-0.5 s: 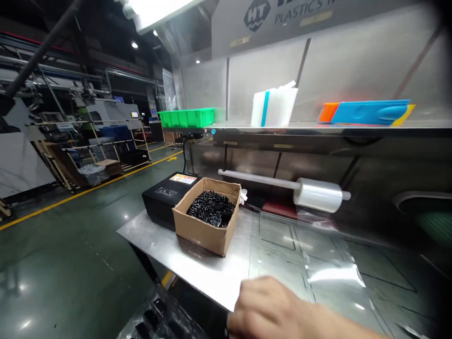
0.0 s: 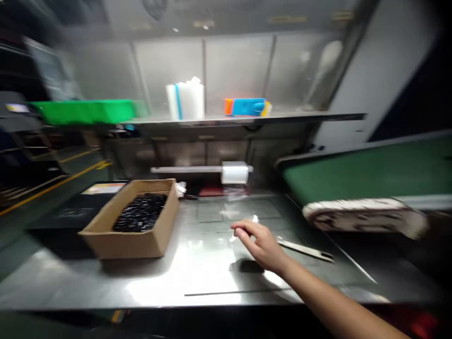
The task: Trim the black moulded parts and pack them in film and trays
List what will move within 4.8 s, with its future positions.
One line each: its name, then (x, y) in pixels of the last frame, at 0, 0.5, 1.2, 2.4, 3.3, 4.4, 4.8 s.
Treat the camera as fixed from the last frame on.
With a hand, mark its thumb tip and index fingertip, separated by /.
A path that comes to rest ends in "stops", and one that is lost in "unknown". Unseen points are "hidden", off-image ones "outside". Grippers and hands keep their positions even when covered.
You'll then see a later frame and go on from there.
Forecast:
utility knife marked A06: (305, 250) (310, 258) outside outside outside outside outside
right hand: (237, 228)/(231, 225) (307, 260)/(297, 254) outside outside outside outside/(328, 336) outside

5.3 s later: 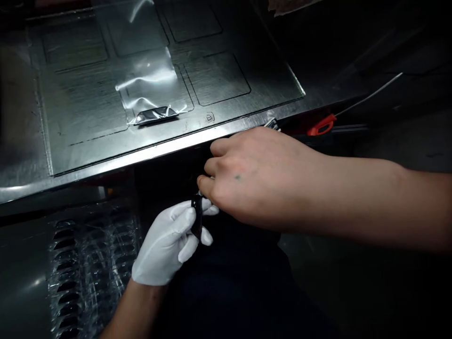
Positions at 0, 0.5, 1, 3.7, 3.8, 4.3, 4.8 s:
utility knife marked A06: (237, 158) (207, 194) (213, 194) (263, 80) stops
black moulded part: (197, 217) (175, 196) (180, 191) (212, 186) (213, 185) (203, 180) (192, 178)
red air blow gun: (320, 125) (320, 125) (320, 125) (259, 184) (259, 184) (347, 150) (322, 122)
left hand: (193, 205)/(210, 213) (169, 190)/(175, 181) (183, 182)/(186, 173) (205, 182)/(204, 181) (204, 181)/(203, 180) (207, 174)/(205, 171) (189, 163)/(191, 157)
right hand: (218, 184)/(218, 192) (215, 194)/(214, 195) (232, 188)/(234, 195) (262, 192)/(265, 195) (261, 192)/(264, 195) (329, 155)/(319, 157) (285, 133)/(280, 138)

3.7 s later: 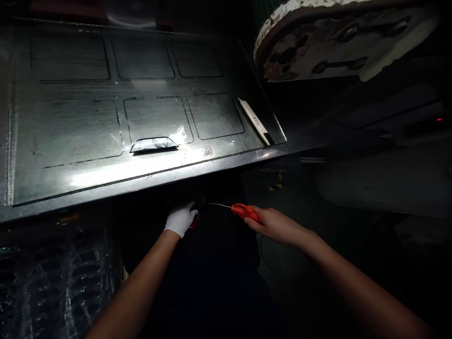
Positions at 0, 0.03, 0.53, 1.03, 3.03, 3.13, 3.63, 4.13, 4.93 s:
utility knife marked A06: (255, 122) (255, 122) (255, 122) (255, 122) (241, 109) (212, 116) (222, 117) (229, 118) (237, 116)
black moulded part: (198, 204) (199, 203) (191, 200) (185, 210) (150, 129) stops
black moulded part: (154, 145) (154, 145) (154, 145) (154, 145) (154, 145) (154, 145) (154, 145) (156, 146) (142, 224)
red air blow gun: (245, 212) (245, 211) (312, 190) (296, 163) (302, 163) stops
left hand: (192, 201)/(191, 200) (191, 200)/(190, 199) (196, 197)/(194, 193) (189, 205)/(189, 192) (70, 161)/(62, 132) (97, 132)/(94, 116) (126, 133)/(130, 126) (137, 141)/(149, 133) (137, 218)/(140, 207)
right hand: (247, 218)/(249, 221) (247, 219)/(248, 221) (303, 190)/(295, 190) (269, 166)/(264, 168) (239, 110)/(238, 105) (212, 117)/(204, 110) (161, 125)/(147, 128) (247, 120)/(231, 110) (151, 229)/(150, 218)

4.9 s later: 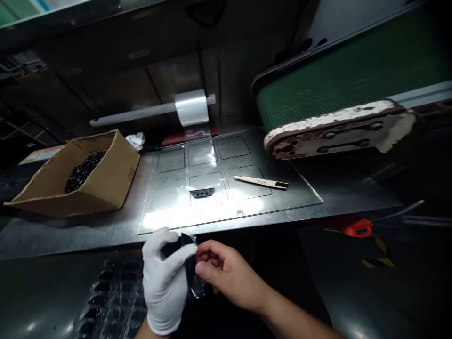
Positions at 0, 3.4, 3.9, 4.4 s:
black moulded part: hidden outside (396, 128) (224, 248)
right hand: (197, 264)/(196, 258) (431, 210)/(395, 206) unknown

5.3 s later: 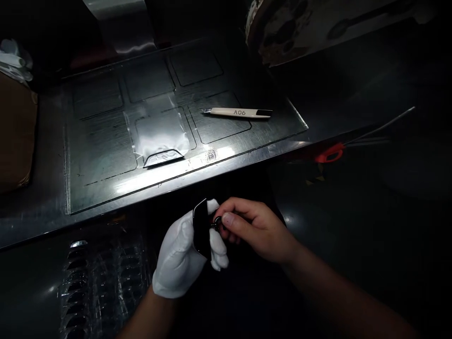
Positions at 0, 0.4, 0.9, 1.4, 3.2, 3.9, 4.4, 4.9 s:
utility knife marked A06: (237, 112) (237, 112) (237, 112) (237, 112) (226, 113) (226, 231) (207, 238) (205, 240)
black moulded part: (202, 229) (199, 210) (196, 233) (202, 235) (200, 227) (208, 245) (182, 258) (175, 260)
left hand: (185, 217)/(213, 201) (174, 213)/(212, 209) (190, 235)/(202, 212) (212, 240)/(211, 219) (199, 217)/(207, 198) (193, 252)/(212, 222) (171, 266)/(194, 231) (163, 263)/(191, 231)
right hand: (219, 215)/(215, 223) (215, 216)/(208, 215) (215, 229)/(203, 218) (207, 231)/(210, 229) (230, 113)/(223, 106) (238, 306)/(236, 247) (204, 322)/(221, 247) (195, 304)/(220, 246)

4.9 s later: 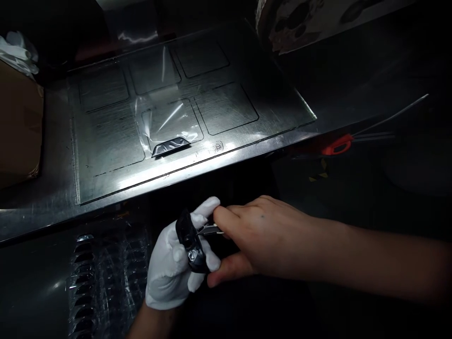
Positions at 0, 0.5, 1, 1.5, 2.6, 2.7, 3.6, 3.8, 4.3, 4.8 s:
utility knife marked A06: (214, 229) (219, 226) (244, 217) (269, 188) (217, 215) (214, 216) (221, 217) (223, 217) (225, 219) (227, 220)
black moulded part: (191, 242) (198, 234) (233, 211) (255, 210) (197, 235) (194, 234) (202, 226) (204, 226) (199, 219) (197, 216)
left hand: (177, 247)/(203, 218) (191, 236)/(209, 211) (227, 208)/(237, 197) (256, 208)/(258, 199) (191, 236)/(205, 217) (189, 235)/(202, 217) (198, 224)/(203, 208) (199, 224)/(204, 207) (195, 216)/(198, 202) (194, 215)/(195, 201)
right hand: (208, 288)/(230, 235) (215, 274)/(233, 231) (245, 241)/(255, 222) (287, 189)/(260, 179) (223, 217)/(220, 209) (221, 219)/(218, 212) (243, 217)/(237, 220) (244, 218)/(239, 221) (248, 218)/(244, 223) (244, 220)/(241, 222)

